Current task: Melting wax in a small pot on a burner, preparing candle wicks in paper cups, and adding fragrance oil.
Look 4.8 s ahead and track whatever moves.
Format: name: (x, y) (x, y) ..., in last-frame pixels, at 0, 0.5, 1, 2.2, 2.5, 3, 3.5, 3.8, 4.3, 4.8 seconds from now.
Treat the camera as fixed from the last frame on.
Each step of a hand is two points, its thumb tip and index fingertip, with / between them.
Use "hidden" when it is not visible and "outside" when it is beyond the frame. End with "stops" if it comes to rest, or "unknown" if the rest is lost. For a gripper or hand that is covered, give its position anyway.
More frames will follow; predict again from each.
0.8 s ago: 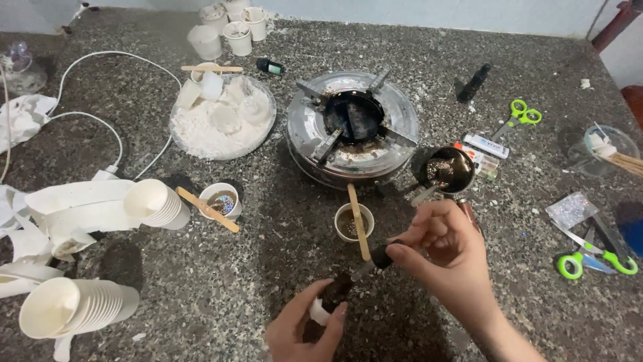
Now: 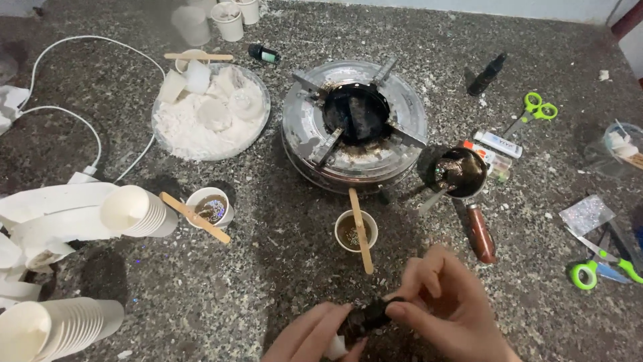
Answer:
dark glass bottle with white base: (349, 330) (349, 331) (331, 300) (325, 302) (336, 315) (368, 338) (380, 344) (398, 323) (533, 205) (516, 212)
black dropper cap: (378, 313) (379, 315) (383, 227) (383, 251) (368, 291) (402, 331) (425, 341) (445, 312) (561, 198) (543, 209)
left hand: (364, 342)/(357, 306) (365, 347)/(357, 304) (345, 306)/(333, 280) (340, 310)/(329, 284) (354, 327)/(342, 297) (387, 349)/(383, 315) (393, 347)/(386, 300) (414, 342)/(370, 282) (386, 254)/(337, 210) (373, 245)/(341, 210)
right hand: (395, 304)/(433, 297) (396, 308)/(439, 306) (394, 224)/(427, 221) (395, 240)/(423, 221) (380, 288)/(388, 260) (380, 360)/(391, 327) (408, 351)/(366, 303) (438, 316)/(409, 295) (537, 192)/(542, 186) (519, 202)/(519, 197)

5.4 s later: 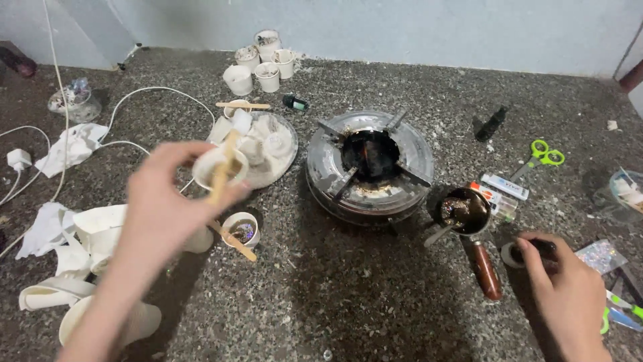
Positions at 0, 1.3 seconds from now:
black dropper cap: (544, 249) (560, 247)
paper cup of wax with wooden stick: (220, 171) (162, 121)
left hand: (246, 189)/(222, 156) (173, 122)/(147, 114)
right hand: (523, 243)/(523, 242) (542, 241)/(539, 234)

